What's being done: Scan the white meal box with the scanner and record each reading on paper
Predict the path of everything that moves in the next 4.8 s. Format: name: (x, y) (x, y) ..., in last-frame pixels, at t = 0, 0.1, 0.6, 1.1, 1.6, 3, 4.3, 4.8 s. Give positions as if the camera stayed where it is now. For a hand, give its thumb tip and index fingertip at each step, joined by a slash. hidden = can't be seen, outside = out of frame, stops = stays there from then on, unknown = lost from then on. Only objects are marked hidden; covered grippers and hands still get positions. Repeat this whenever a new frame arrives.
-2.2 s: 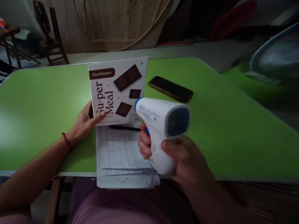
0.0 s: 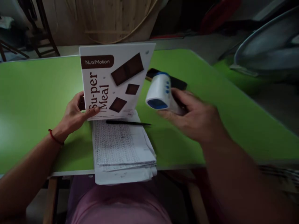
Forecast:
white Super Meal box: (114, 83) (111, 81) (97, 78) (92, 71) stops
white and blue handheld scanner: (164, 98) (160, 99) (157, 102) (160, 99) stops
black pen: (128, 123) (128, 123) (128, 123) (135, 108) (173, 105) (172, 105) (175, 104) (177, 102)
left hand: (102, 110)/(94, 97) (99, 108)/(91, 95) (93, 105)/(85, 91) (107, 124)/(110, 118) (130, 155)/(129, 124) (133, 154)/(129, 124) stops
right hand: (154, 111)/(160, 92) (155, 109)/(157, 92) (153, 107)/(150, 101) (145, 111)/(145, 113) (140, 111)/(142, 110) (141, 110)/(144, 113) (143, 109)/(146, 113) (145, 109)/(148, 112)

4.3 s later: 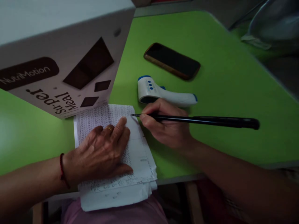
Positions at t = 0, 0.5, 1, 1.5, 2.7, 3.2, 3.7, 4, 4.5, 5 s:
white Super Meal box: (65, 62) (65, 62) (65, 62) (65, 62) (65, 62) (65, 62) (64, 70) (69, 69) (96, 84) (93, 81)
black pen: (196, 120) (201, 117) (200, 118) (201, 117) (131, 139) (126, 141) (122, 142) (123, 147) (122, 149) (108, 153)
left hand: (128, 168)/(123, 131) (127, 167)/(124, 131) (129, 168)/(123, 131) (128, 168)/(123, 131) (109, 176)/(113, 142) (108, 175)/(111, 138) (55, 107)/(22, 61) (71, 112)/(53, 92) (84, 123)/(77, 107) (88, 126)/(79, 106)
right hand: (141, 114)/(146, 120) (144, 114)/(148, 119) (144, 114)/(150, 120) (144, 113)/(149, 119) (141, 123)/(136, 127) (132, 128)/(127, 130) (129, 136)/(127, 131) (128, 139)/(125, 136) (131, 139)/(128, 136) (158, 105)/(156, 101)

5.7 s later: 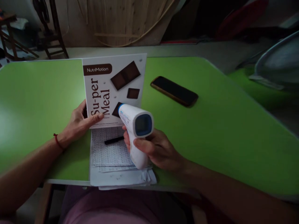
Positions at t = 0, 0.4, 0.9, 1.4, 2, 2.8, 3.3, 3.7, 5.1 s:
white Super Meal box: (114, 91) (114, 92) (114, 92) (115, 92) (115, 92) (101, 81) (95, 80) stops
white and blue handheld scanner: (137, 132) (136, 133) (137, 133) (136, 134) (170, 97) (167, 109) stops
black pen: (118, 139) (118, 139) (118, 139) (118, 139) (118, 139) (127, 138) (131, 136) (175, 106) (163, 123)
left hand: (107, 116)/(102, 108) (107, 117)/(103, 107) (107, 118)/(102, 108) (106, 118)/(100, 108) (107, 120)/(98, 105) (100, 114)/(92, 101) (95, 108)/(85, 97) unknown
right hand: (128, 140)/(131, 141) (125, 141)/(132, 145) (126, 141)/(130, 146) (125, 142)/(131, 145) (157, 117)/(158, 106) (137, 135)/(134, 136) (138, 135)/(138, 138) (143, 116)/(149, 117) (138, 120)/(141, 124)

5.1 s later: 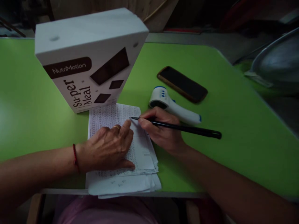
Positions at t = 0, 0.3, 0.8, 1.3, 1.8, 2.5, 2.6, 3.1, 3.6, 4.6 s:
black pen: (177, 127) (177, 127) (181, 126) (180, 127) (183, 126) (188, 126) (187, 125) (186, 126) (186, 126) (188, 144)
left hand: (131, 167)/(127, 133) (129, 166)/(127, 132) (127, 166)/(125, 135) (127, 167)/(125, 134) (127, 166)/(125, 133) (125, 166)/(124, 133) (125, 166)/(124, 133) (126, 166)/(124, 133) (126, 166)/(124, 133) (124, 161)/(124, 134)
right hand: (139, 118)/(142, 123) (139, 118)/(142, 124) (142, 117)/(144, 122) (141, 119)/(142, 124) (142, 118)/(144, 122) (145, 117)/(147, 122) (144, 117)/(147, 122) (143, 119)/(146, 123) (144, 117)/(145, 122) (151, 119)/(148, 118)

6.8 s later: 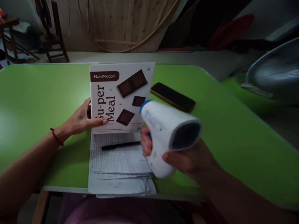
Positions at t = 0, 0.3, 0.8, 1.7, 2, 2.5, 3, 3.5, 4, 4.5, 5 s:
white Super Meal box: (120, 98) (121, 99) (121, 99) (121, 100) (121, 99) (122, 100) (121, 99) (121, 99) (122, 100) (125, 104) (127, 104)
white and blue handheld scanner: (161, 114) (141, 140) (140, 142) (140, 144) (142, 144) (142, 144) (142, 144) (142, 143) (142, 144) (173, 104) (164, 120)
left hand: (109, 124)/(104, 102) (109, 124)/(104, 103) (109, 124)/(104, 104) (110, 125)/(104, 108) (111, 126)/(105, 107) (111, 126)/(105, 108) (111, 125)/(106, 105) (111, 126)/(106, 106) (111, 125)/(105, 107) (110, 132)/(107, 110) (114, 133)/(113, 111)

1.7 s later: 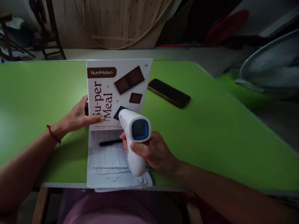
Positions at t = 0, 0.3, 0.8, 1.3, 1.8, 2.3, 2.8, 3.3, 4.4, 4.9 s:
white Super Meal box: (117, 95) (117, 95) (118, 95) (117, 95) (117, 95) (118, 95) (121, 100) (122, 99) (93, 83) (93, 83)
white and blue handheld scanner: (135, 137) (137, 137) (137, 137) (137, 137) (137, 136) (137, 137) (168, 98) (159, 114) (161, 112) (161, 112)
black pen: (116, 141) (116, 141) (116, 141) (116, 141) (116, 141) (116, 141) (116, 141) (116, 141) (125, 143) (210, 79)
left hand: (107, 121)/(101, 104) (107, 121)/(102, 104) (107, 121)/(101, 104) (107, 121)/(102, 101) (107, 121)/(103, 102) (107, 120)/(101, 104) (106, 127)/(104, 107) (110, 128)/(109, 107) unknown
right hand: (124, 145)/(133, 149) (124, 145)/(131, 148) (125, 146)/(131, 147) (124, 146)/(131, 147) (125, 146)/(133, 148) (124, 147)/(132, 148) (158, 110)/(161, 103) (146, 124)/(146, 118) (134, 136)/(131, 137) (156, 114)/(159, 114)

